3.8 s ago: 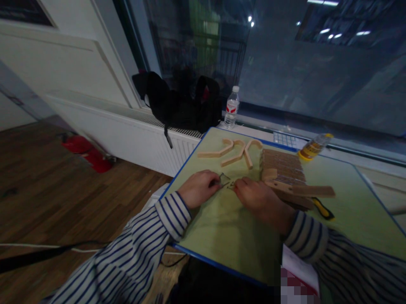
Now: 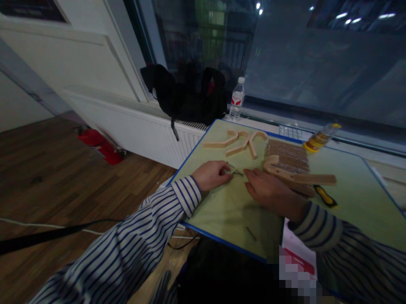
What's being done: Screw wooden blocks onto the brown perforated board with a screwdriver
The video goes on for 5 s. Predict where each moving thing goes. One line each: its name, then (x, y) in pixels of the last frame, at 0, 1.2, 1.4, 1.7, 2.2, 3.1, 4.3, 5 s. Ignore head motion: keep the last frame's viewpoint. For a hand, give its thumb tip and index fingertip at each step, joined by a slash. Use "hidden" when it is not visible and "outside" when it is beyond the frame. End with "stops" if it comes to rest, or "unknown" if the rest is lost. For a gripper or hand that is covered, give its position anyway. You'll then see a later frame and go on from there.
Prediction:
small metal screw: (251, 233) hidden hidden hidden hidden hidden (235, 166) hidden
left hand: (232, 177)/(229, 174) (234, 177)/(233, 173) (233, 177)/(233, 174) (231, 176)/(232, 176) (227, 173)/(227, 172) (226, 170)/(226, 169) (230, 173)/(230, 168) (237, 160)/(238, 158)
right hand: (247, 188)/(242, 179) (237, 232)/(243, 230) (243, 223)/(245, 226) (241, 199)/(240, 190) (237, 182)/(237, 172) unknown

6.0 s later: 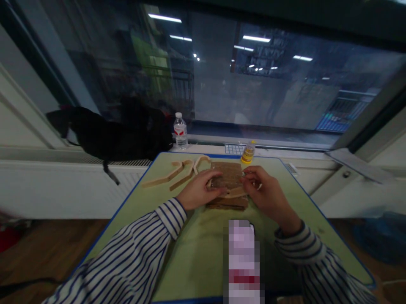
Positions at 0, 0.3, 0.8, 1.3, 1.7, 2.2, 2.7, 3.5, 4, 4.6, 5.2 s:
light wooden hook block with two holes: (233, 193) (231, 191) (227, 191) (226, 192) (224, 192) (224, 192) (224, 192) (225, 191) (229, 191) stops
left hand: (224, 189)/(223, 175) (222, 197)/(222, 178) (218, 198)/(220, 178) (218, 200)/(221, 181) (216, 200)/(219, 179) (217, 198)/(219, 177) (218, 198)/(219, 176) (219, 198)/(220, 175) (226, 194)/(227, 195) (220, 197)/(218, 199) (223, 197)/(221, 200)
right hand: (244, 181)/(243, 175) (242, 180)/(240, 177) (240, 187)/(237, 186) (236, 192)/(232, 193) (234, 193)/(232, 195) (234, 195)/(232, 196) (235, 195)/(232, 198) (234, 194)/(231, 196) (235, 197)/(229, 196) (236, 197)/(231, 197) (235, 192)/(232, 196)

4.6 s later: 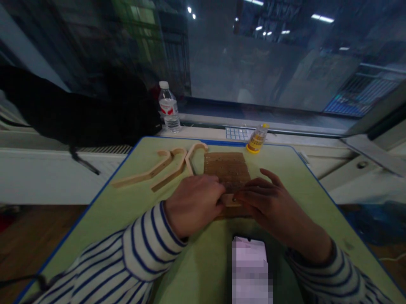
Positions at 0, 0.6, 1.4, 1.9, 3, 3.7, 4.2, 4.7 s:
yellow and black screwdriver: hidden hidden hidden hidden hidden hidden (271, 206) (275, 199)
small metal screw: hidden hidden (240, 182) (239, 184) hidden (234, 197) stops
left hand: (221, 202)/(218, 203) (225, 203)/(222, 206) (225, 205)/(227, 207) (225, 204)/(225, 207) (227, 206)/(227, 208) (226, 204)/(223, 205) (216, 212)/(217, 178) (214, 206)/(212, 182)
right hand: (243, 203)/(236, 203) (242, 199)/(238, 204) (251, 192)/(240, 186) (251, 192)/(240, 185) (241, 201)/(233, 204) (251, 198)/(244, 193) (281, 216)/(280, 201) (278, 204)/(278, 200)

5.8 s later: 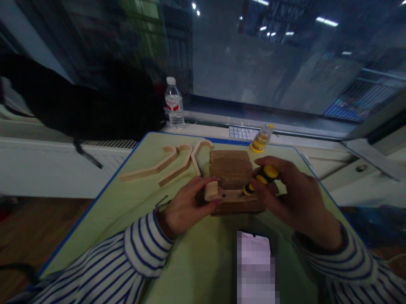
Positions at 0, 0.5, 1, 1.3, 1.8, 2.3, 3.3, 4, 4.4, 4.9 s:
left hand: (220, 201)/(218, 181) (220, 201)/(219, 181) (219, 201)/(218, 182) (220, 200)/(218, 181) (220, 200)/(219, 181) (223, 201)/(221, 175) (222, 198)/(219, 199) stops
right hand: (255, 186)/(256, 166) (255, 186)/(255, 166) (257, 185)/(257, 165) (259, 186)/(261, 167) (259, 185)/(264, 164) (259, 186)/(265, 160) (260, 194)/(261, 164) (259, 191)/(269, 161) (260, 189)/(269, 160) (258, 190)/(267, 163)

